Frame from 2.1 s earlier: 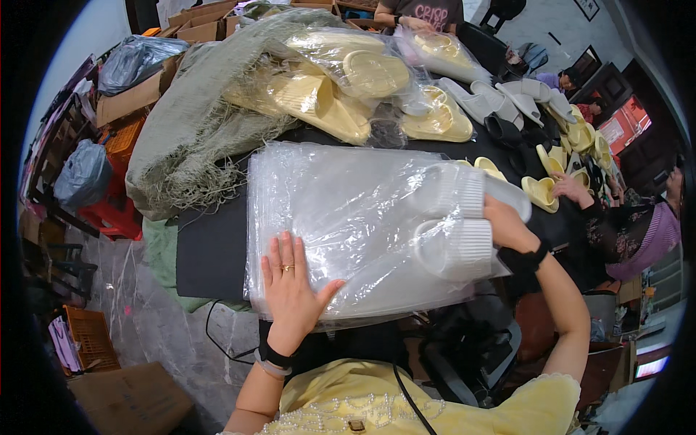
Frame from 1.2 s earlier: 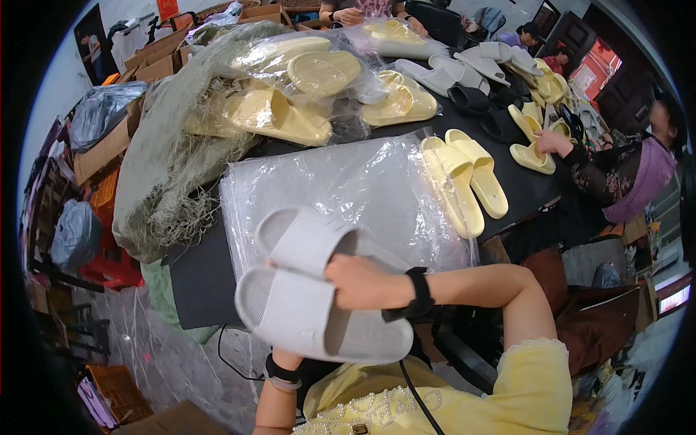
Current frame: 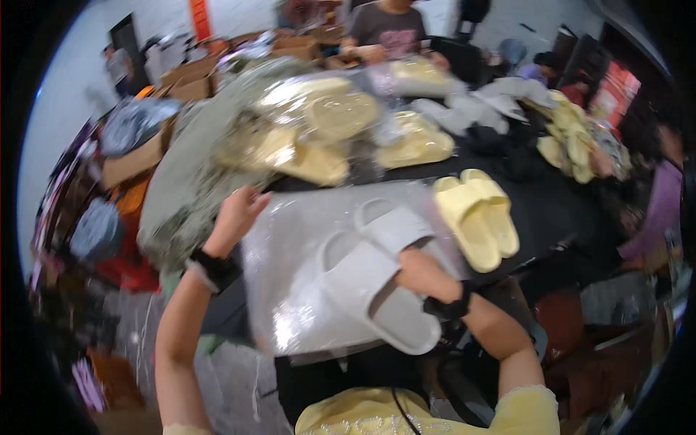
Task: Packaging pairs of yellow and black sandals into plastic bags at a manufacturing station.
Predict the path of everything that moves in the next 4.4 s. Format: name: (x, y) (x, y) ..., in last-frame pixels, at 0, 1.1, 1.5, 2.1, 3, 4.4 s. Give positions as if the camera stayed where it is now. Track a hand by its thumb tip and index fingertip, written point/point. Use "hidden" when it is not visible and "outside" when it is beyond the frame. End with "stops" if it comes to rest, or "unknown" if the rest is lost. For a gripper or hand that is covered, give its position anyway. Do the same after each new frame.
pair of light gray sandals: (389, 272) (384, 271) (409, 236) (386, 241) (489, 223) (493, 202)
left hand: (264, 199)/(258, 194) (300, 318)/(279, 285) (311, 312)/(285, 278) (312, 313)/(284, 281) unknown
right hand: (399, 272)/(401, 269) (398, 275)/(397, 268) (423, 240)/(422, 232) (392, 225)/(391, 217) (491, 219)/(493, 210) (271, 239)/(259, 240)

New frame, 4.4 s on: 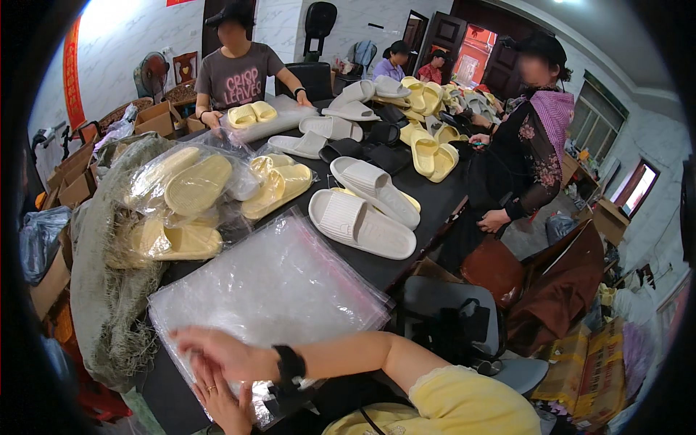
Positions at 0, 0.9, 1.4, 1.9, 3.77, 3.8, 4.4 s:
left hand: (247, 385)/(211, 361) (244, 385)/(212, 366) (235, 384)/(213, 369) (235, 383)/(213, 370) (242, 386)/(218, 370) (242, 386)/(218, 370) (160, 240)/(178, 195)
right hand: (178, 334)/(170, 338) (225, 267)/(214, 274) (224, 267)/(213, 274) (224, 269)/(213, 274) (224, 278)/(211, 282) (225, 278)/(211, 281) (222, 273)/(211, 278)

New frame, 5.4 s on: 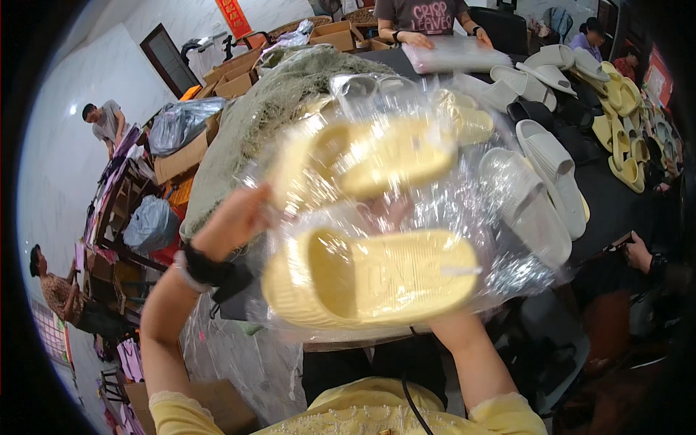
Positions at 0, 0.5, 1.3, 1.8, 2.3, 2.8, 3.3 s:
bagged pair of yellow sandals: (370, 223) (375, 257) (374, 263) (378, 260) (375, 261) (365, 262) (362, 266)
left hand: (270, 199)/(275, 197) (281, 217)/(292, 224) (283, 214)/(298, 226) (289, 215)/(300, 223) (283, 218)/(296, 224) (267, 250)/(273, 240) (286, 305)/(278, 288)
right hand: (400, 190)/(367, 180) (410, 181)/(377, 173) (466, 174)/(458, 179) (476, 172)/(482, 165) (446, 193)/(448, 204) (476, 248)/(472, 244) (462, 243)/(463, 248)

